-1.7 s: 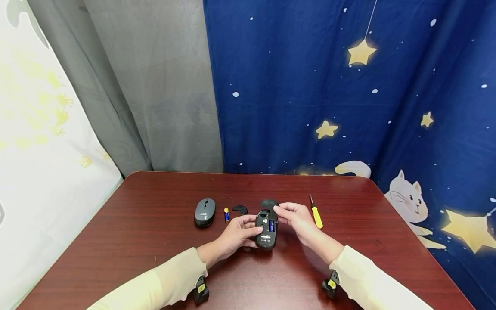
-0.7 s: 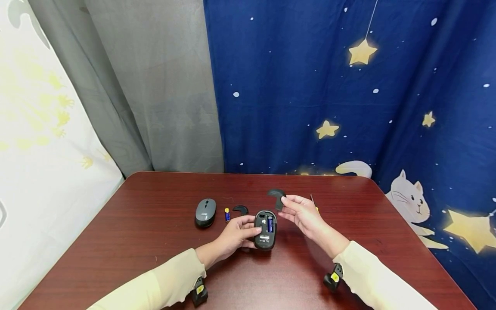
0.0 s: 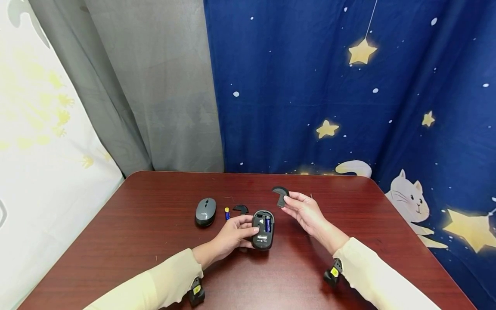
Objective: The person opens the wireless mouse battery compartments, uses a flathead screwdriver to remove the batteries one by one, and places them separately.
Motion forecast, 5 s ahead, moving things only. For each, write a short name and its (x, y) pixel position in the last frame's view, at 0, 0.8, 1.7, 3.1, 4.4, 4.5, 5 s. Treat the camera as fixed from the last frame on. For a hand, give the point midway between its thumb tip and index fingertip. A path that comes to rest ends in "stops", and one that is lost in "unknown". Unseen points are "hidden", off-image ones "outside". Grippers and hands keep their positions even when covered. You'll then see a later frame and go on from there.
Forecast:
black curved battery cover: (281, 193) (278, 198) (275, 207) (264, 206) stops
right hand: (281, 197) (278, 200) (274, 209) (261, 209) stops

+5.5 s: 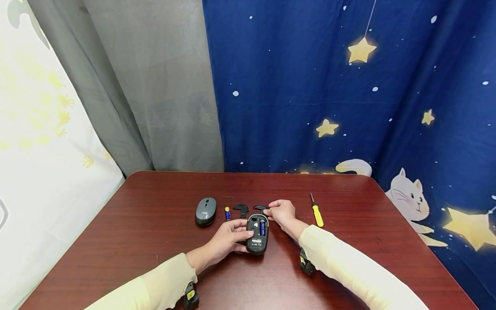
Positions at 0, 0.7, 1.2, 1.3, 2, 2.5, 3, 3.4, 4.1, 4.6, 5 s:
right hand: (262, 210) (262, 208) (264, 206) (265, 205) (280, 200) (295, 198) (308, 201) (313, 207) (312, 214) stops

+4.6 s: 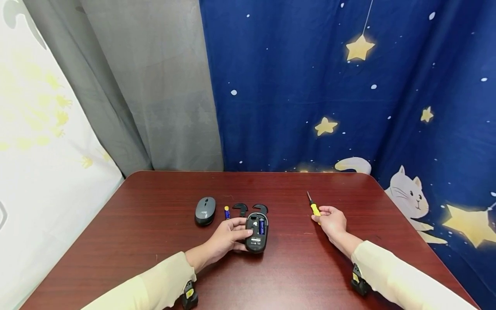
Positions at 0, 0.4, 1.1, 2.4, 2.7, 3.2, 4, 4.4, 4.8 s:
yellow-handled screwdriver: (315, 208) (315, 208) (314, 204) (307, 189) (305, 191) (303, 191) (295, 192) (290, 191) (285, 192)
right hand: (312, 214) (313, 215) (314, 210) (312, 190) (310, 186) (308, 183) (299, 180) (294, 179) (289, 180)

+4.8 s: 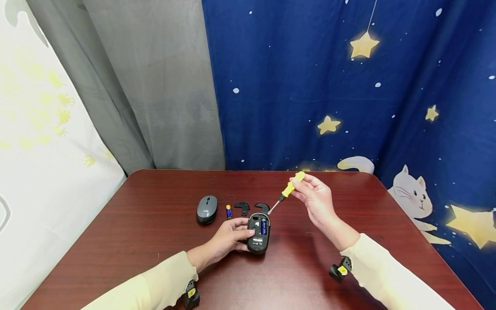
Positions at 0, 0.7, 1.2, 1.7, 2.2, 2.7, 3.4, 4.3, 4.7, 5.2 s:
yellow-handled screwdriver: (287, 191) (277, 196) (275, 200) (272, 202) (269, 206) (267, 208) (271, 201) (276, 197) stops
right hand: (291, 179) (277, 185) (273, 189) (269, 193) (266, 198) (263, 203) (268, 189) (273, 184) (274, 186) (277, 186)

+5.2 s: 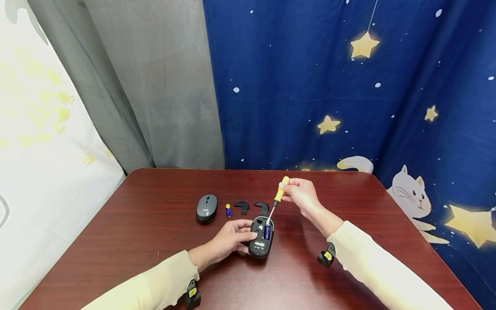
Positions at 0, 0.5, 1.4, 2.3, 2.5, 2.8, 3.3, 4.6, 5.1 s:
yellow-handled screwdriver: (278, 198) (277, 192) (273, 197) (273, 197) (276, 195) (276, 195) (280, 192) (293, 185) (295, 185)
right hand: (277, 185) (276, 179) (271, 184) (273, 184) (275, 183) (277, 182) (281, 180) (298, 174) (301, 176)

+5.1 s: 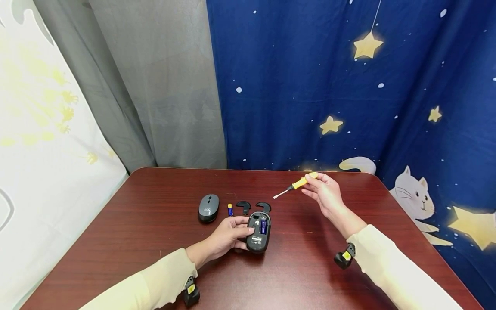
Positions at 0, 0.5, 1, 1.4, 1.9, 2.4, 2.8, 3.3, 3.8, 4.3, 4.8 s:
yellow-handled screwdriver: (297, 185) (299, 188) (302, 190) (304, 193) (308, 198) (313, 198) (314, 201) (319, 202) (322, 205) (323, 209) (324, 210)
right hand: (303, 176) (307, 181) (308, 188) (309, 192) (310, 197) (310, 200) (311, 203) (316, 206) (317, 210) (320, 215) (321, 215)

